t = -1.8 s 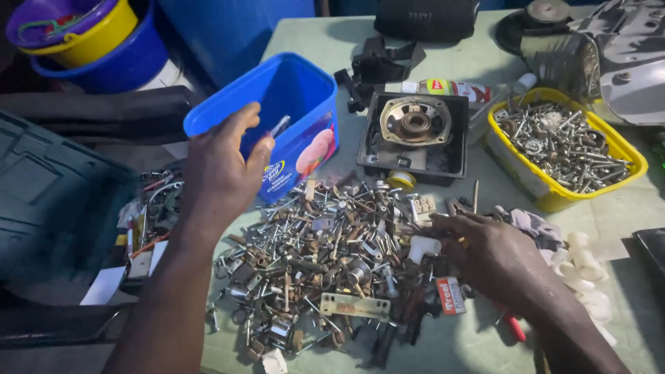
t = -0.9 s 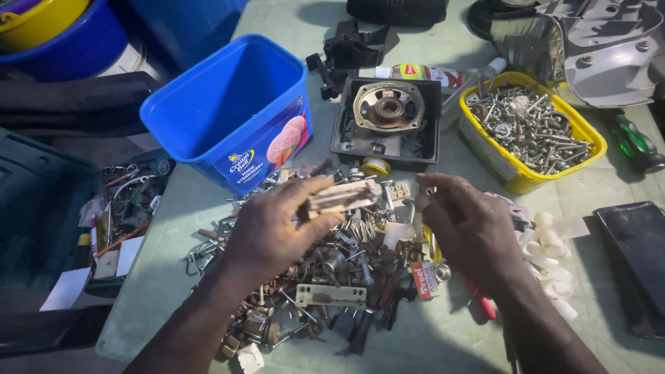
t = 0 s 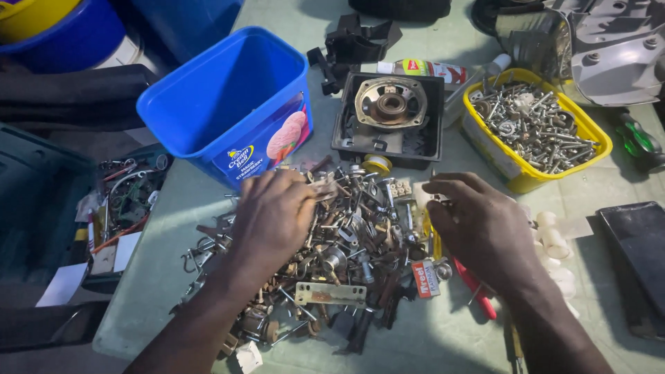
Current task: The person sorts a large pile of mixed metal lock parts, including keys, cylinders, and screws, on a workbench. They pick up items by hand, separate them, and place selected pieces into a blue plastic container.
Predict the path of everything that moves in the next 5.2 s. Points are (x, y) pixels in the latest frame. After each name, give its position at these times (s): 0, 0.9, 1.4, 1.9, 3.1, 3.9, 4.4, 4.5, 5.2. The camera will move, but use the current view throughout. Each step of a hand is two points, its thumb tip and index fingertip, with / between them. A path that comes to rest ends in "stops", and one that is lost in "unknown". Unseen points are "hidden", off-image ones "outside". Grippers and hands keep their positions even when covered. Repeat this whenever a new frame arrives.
long rusty metal latch bar: (320, 189) hidden hidden hidden (237, 237) stops
left hand: (310, 196)/(311, 195) (308, 202)/(312, 198) (328, 226)/(331, 209) (298, 212)/(306, 209) (226, 81)/(217, 110) (288, 185)/(295, 181) (266, 128)/(271, 130) (312, 187)/(321, 178) (331, 253)/(333, 251)
right hand: (430, 204)/(423, 192) (418, 212)/(411, 205) (408, 216)/(400, 208) (408, 216)/(402, 208) (400, 225)/(398, 213) (397, 228)/(394, 217) (397, 227)/(395, 215) (395, 229)/(393, 217) (372, 246)/(371, 229)

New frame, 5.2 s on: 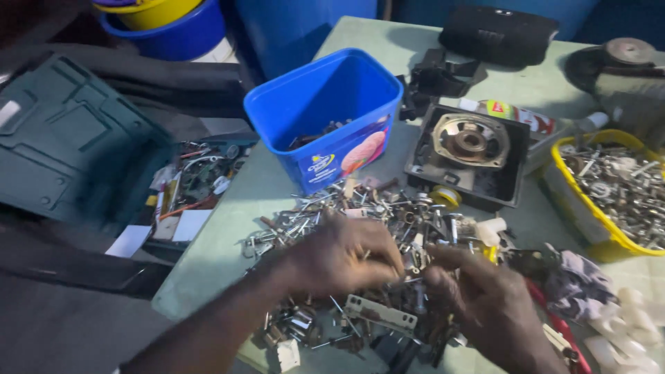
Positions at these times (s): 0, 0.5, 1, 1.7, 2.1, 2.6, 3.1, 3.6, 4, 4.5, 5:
left hand: (397, 275)/(400, 273) (380, 307)/(382, 312) (369, 262)/(355, 276) (391, 288)/(403, 288) (390, 296)/(387, 300) (370, 244)/(375, 233) (291, 150)/(298, 144) (283, 230)/(291, 237) (287, 234)/(296, 227) (343, 244)/(351, 235) (354, 223)/(358, 214)
right hand: (432, 277)/(430, 260) (403, 306)/(402, 298) (414, 291)/(409, 284) (417, 296)/(415, 278) (408, 311)/(406, 297) (436, 287)/(434, 268) (445, 286)/(451, 261) (441, 284)/(441, 268) (441, 281)/(442, 270) (467, 270)/(520, 226) (474, 272)/(552, 229)

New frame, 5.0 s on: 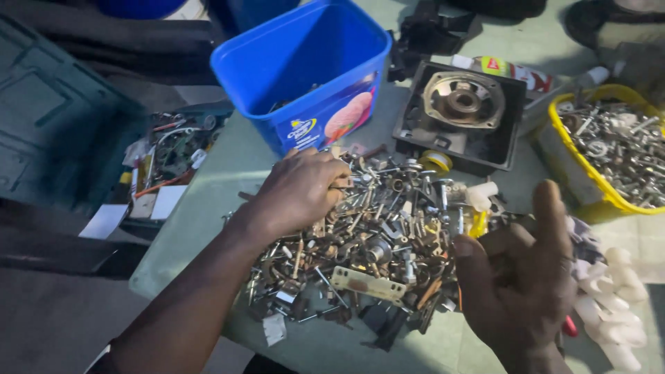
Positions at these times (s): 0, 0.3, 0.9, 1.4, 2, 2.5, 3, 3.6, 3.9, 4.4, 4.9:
left hand: (339, 193)/(343, 184) (368, 183)/(367, 177) (369, 159)/(367, 149) (314, 63)/(331, 46) (378, 170)/(394, 166) (380, 172)/(383, 167) (380, 124)/(391, 103) (365, 130)/(368, 117) (361, 159)/(366, 161) (356, 86)/(361, 90) (306, 144)/(318, 143)
right hand: (464, 240)/(549, 191) (466, 235)/(520, 187) (466, 233)/(466, 219) (461, 235)/(460, 221) (441, 242)/(438, 229) (433, 241)/(431, 229) (432, 238)/(430, 227) (418, 253)/(413, 237) stops

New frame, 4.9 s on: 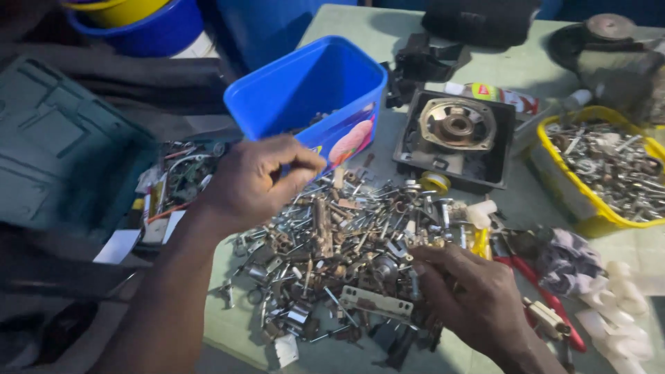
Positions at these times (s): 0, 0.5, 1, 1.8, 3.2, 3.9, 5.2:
chrome metal socket: (257, 272) hidden hidden hidden (226, 248) (214, 248) (247, 254)
short chrome cylinder: (297, 316) (297, 316) (297, 316) (297, 316) (304, 318) (326, 293) hidden
left hand: (310, 169)/(322, 168) (262, 259)/(267, 249) (297, 238)/(302, 203) (252, 290)/(265, 265) (225, 264)/(234, 242) (214, 262)/(216, 245) (229, 263)/(253, 241)
right hand: (422, 268)/(416, 257) (419, 277)/(412, 260) (420, 273)/(413, 259) (425, 267)/(438, 229) (300, 330)/(312, 313) (322, 316)/(342, 289) (252, 256)/(251, 252)

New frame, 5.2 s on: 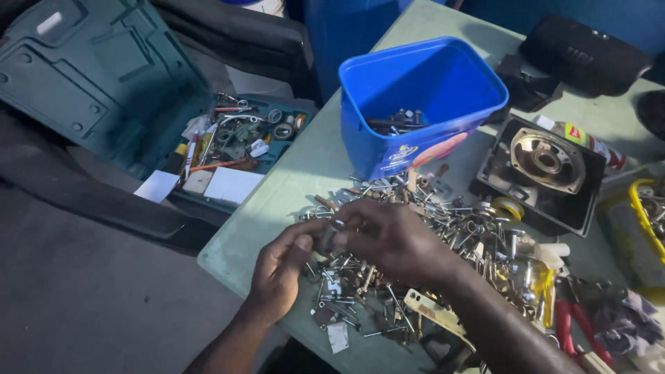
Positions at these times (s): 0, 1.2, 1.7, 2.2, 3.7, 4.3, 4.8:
flat metal plate with holes: (434, 312) (434, 312) (434, 312) (434, 297) (487, 296) stops
left hand: (306, 239)/(326, 222) (317, 218)/(326, 189) (325, 208)/(324, 184) (381, 272)/(365, 219) (307, 242)/(302, 210) (287, 227)/(285, 196) (304, 262)/(313, 246)
right hand: (338, 240)/(333, 235) (468, 232)/(463, 195) (462, 229)/(458, 229) (443, 299)/(444, 291) (324, 365)/(324, 337) (365, 315)/(361, 307) (356, 329)/(351, 323)

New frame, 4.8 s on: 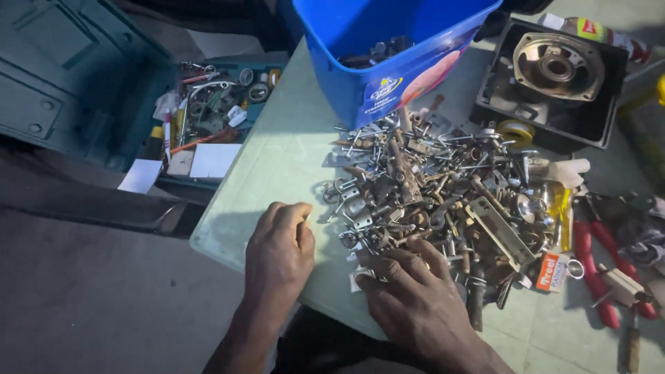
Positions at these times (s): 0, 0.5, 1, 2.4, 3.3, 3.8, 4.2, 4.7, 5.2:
flat metal plate with holes: (500, 233) (500, 233) (500, 233) (500, 233) (500, 233) (500, 233) (504, 230) (644, 215) (608, 182)
small thin screw: (306, 217) (329, 222) (326, 224) hidden hidden hidden hidden hidden hidden
left hand: (302, 226)/(309, 208) (323, 233)/(330, 209) (325, 228)/(327, 219) outside (430, 152)/(447, 148) (429, 162)/(442, 162) (427, 164)/(444, 162) (426, 162)/(440, 160) (431, 156)/(443, 157)
right hand: (365, 286)/(359, 280) (375, 282)/(372, 275) (501, 230)/(509, 238) (527, 248)/(535, 252) (499, 286)/(511, 288) (468, 295)/(493, 295) (495, 268)/(538, 242) (649, 250)/(664, 248) (566, 223)/(586, 215)

